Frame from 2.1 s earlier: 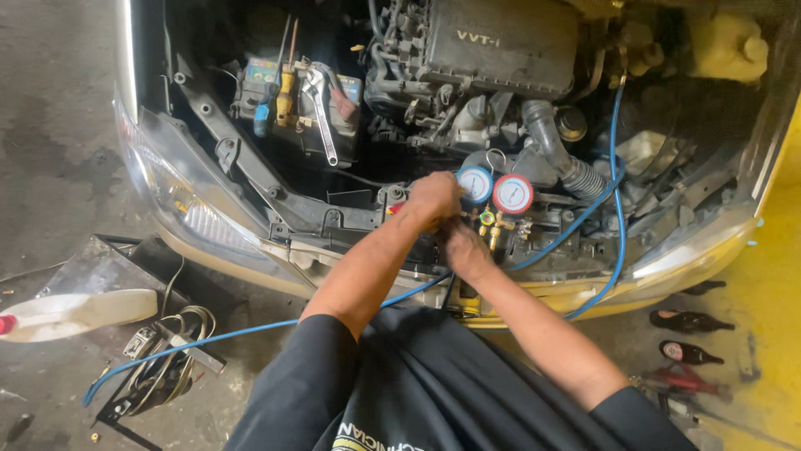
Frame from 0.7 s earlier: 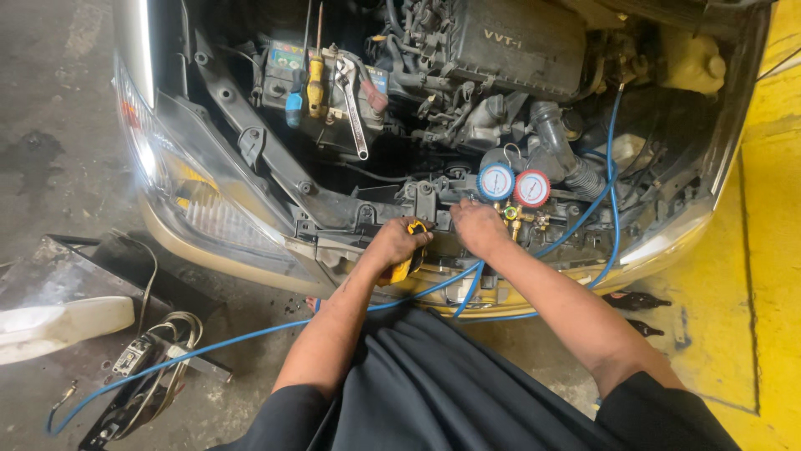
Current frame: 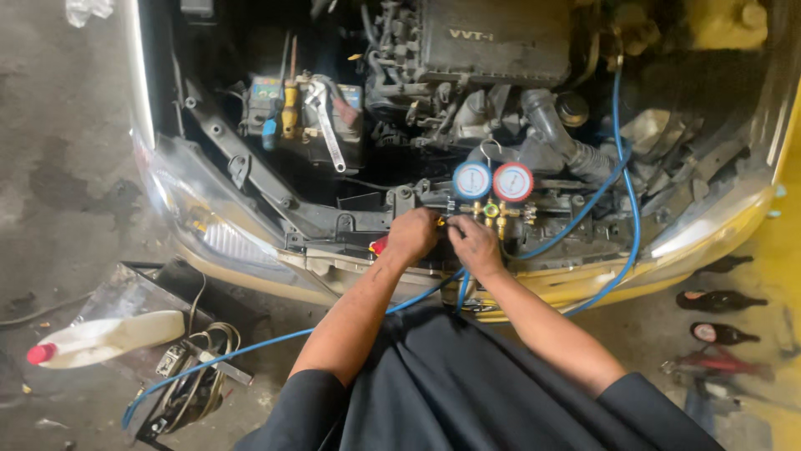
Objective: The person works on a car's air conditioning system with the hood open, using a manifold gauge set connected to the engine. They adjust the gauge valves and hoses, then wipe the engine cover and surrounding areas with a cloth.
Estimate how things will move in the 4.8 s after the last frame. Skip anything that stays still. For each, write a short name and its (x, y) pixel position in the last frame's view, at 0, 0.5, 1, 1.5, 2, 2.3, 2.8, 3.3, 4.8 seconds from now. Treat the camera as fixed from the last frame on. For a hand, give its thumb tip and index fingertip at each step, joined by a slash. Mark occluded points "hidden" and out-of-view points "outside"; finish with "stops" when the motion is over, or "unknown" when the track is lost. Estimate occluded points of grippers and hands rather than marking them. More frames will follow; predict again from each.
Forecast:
red and yellow cloth: (380, 246) (382, 249) (380, 244) (372, 222) (377, 224) (377, 227) (383, 244) (400, 242) (374, 228)
left hand: (436, 230)/(433, 223) (439, 224)/(430, 219) (429, 218)/(420, 212) (430, 223)/(427, 209) (433, 221)/(433, 212) (431, 220)/(429, 212) (429, 206)/(419, 201) (426, 222)/(419, 206) (443, 209)/(427, 204)

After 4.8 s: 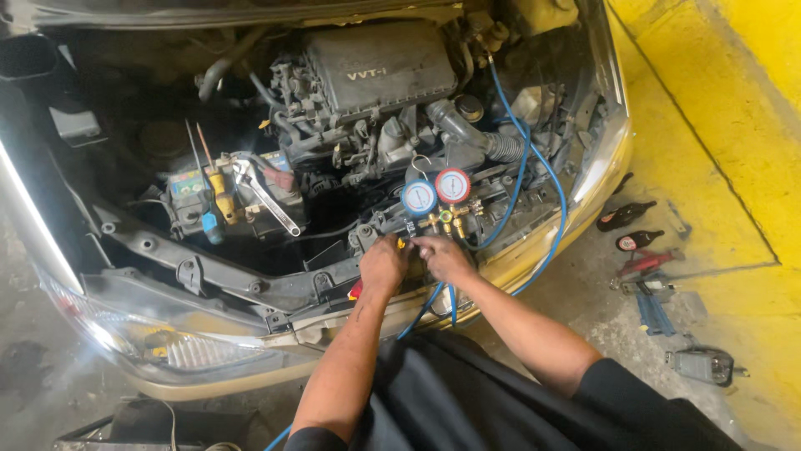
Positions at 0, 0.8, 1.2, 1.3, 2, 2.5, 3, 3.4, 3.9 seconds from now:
red and yellow cloth: (359, 288) (373, 270) (381, 279) (383, 278) (388, 284) (485, 302) (540, 343) (622, 393) (682, 380)
manifold gauge set: (439, 204) (422, 202) (425, 211) (426, 210) stops
left hand: (412, 244)/(396, 246) (404, 246)/(376, 250) (409, 254)/(387, 249) (409, 252)/(387, 247) (410, 253)/(392, 247) (531, 321)/(510, 282) (543, 331)/(589, 351) (591, 367)/(582, 368) (690, 394)/(670, 369)
right hand: (423, 250)/(413, 240) (507, 214)/(498, 214) (510, 219)/(499, 225) (510, 221)/(498, 227) (510, 218)/(500, 220) (513, 284)/(484, 288) (561, 351)/(531, 350) (668, 392)/(623, 379) (735, 406)/(682, 403)

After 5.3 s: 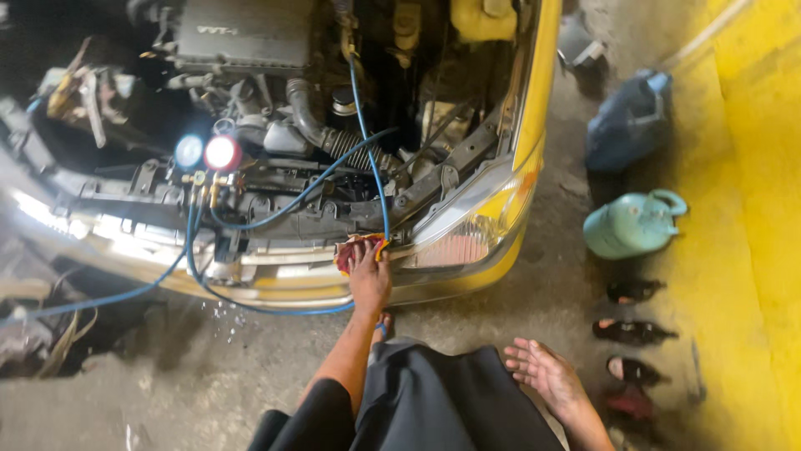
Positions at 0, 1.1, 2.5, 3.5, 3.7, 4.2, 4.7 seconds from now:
red and yellow cloth: (358, 253) (463, 152) (346, 192) (467, 146) (478, 118) (487, 95) (467, 127)
blue hose with coupler: (386, 234) (400, 257) (277, 245) (363, 182) stops
left hand: (382, 250)/(374, 237) (398, 278)/(387, 271) (273, 259)/(271, 254) (372, 180)/(336, 147) (371, 179)/(336, 146) (370, 179)/(337, 144) (373, 185)/(339, 151)
right hand: (536, 341)/(517, 340) (437, 161)/(451, 134) (363, 213)/(340, 199) (454, 157)/(461, 144) (482, 124)/(483, 120) (489, 101)/(490, 90) (467, 132)/(469, 128)

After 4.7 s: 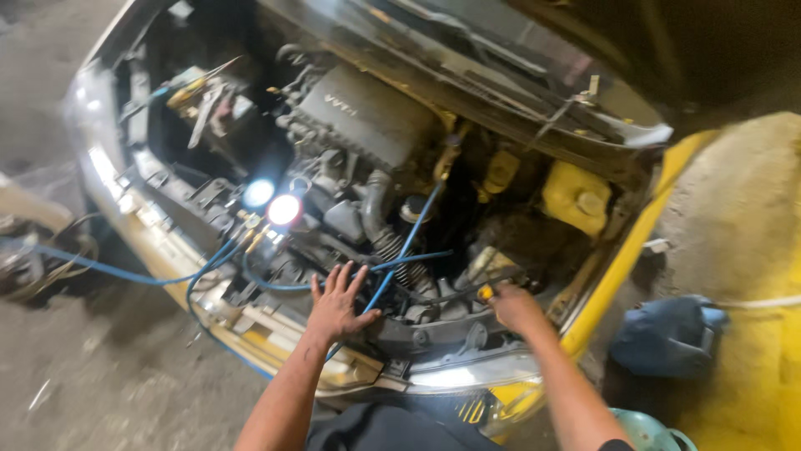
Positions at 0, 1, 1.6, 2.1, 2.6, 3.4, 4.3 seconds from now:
red and yellow cloth: (492, 292) (381, 107) (328, 67) (401, 151) (416, 107) (367, 64) (397, 72)
left hand: (378, 312)/(364, 263) (226, 172)/(209, 148) (227, 174)/(217, 153) (224, 172)/(215, 152) (225, 175)/(217, 156) stops
right hand: (490, 299)/(494, 293) (351, 114)/(379, 98) (319, 98)/(303, 72) (399, 176)/(404, 166) (383, 108)/(401, 90) (337, 47)/(361, 42) (372, 79)/(389, 68)

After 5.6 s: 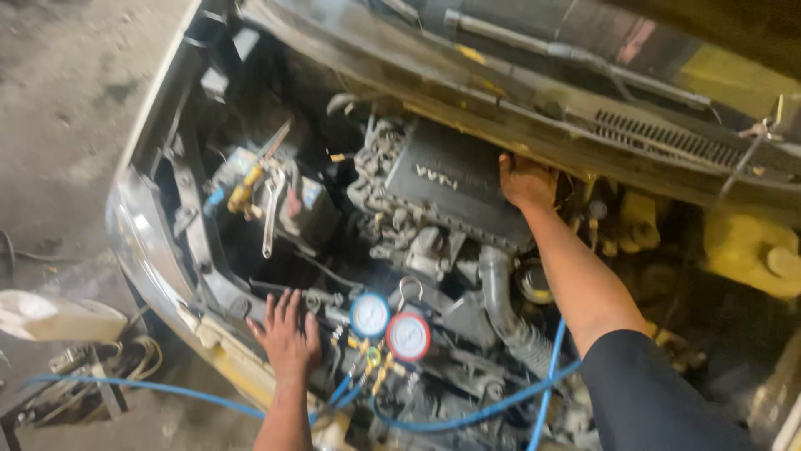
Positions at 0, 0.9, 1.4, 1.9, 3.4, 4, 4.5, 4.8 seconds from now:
red and yellow cloth: (536, 175) (506, 297) (501, 280) (473, 322) (486, 286) (501, 303) (527, 354) (486, 344)
right hand: (500, 159)/(512, 144) (480, 323)/(476, 310) (475, 306)/(484, 281) (462, 354)/(458, 320) (480, 307)/(485, 287) (488, 324)/(507, 301) (522, 355)/(531, 330) (501, 353)/(505, 327)

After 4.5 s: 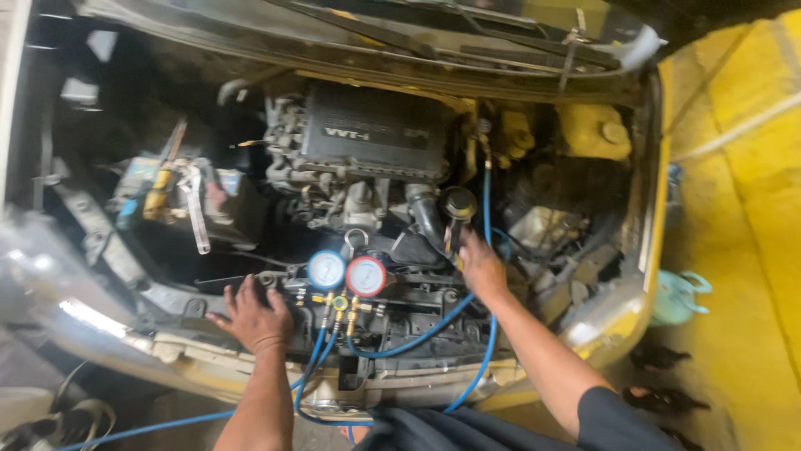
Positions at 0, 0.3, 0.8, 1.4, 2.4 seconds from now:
red and yellow cloth: (462, 251) (430, 258) (438, 246) (286, 385) (216, 332)
left hand: (272, 294)/(249, 278) (265, 302)/(241, 287) (260, 303)/(234, 288) (203, 386)/(188, 357) (72, 264)/(59, 241)
right hand: (458, 253)/(458, 232) (443, 259)/(439, 240) (447, 244)/(436, 229) (311, 379)/(304, 361) (241, 296)/(220, 294)

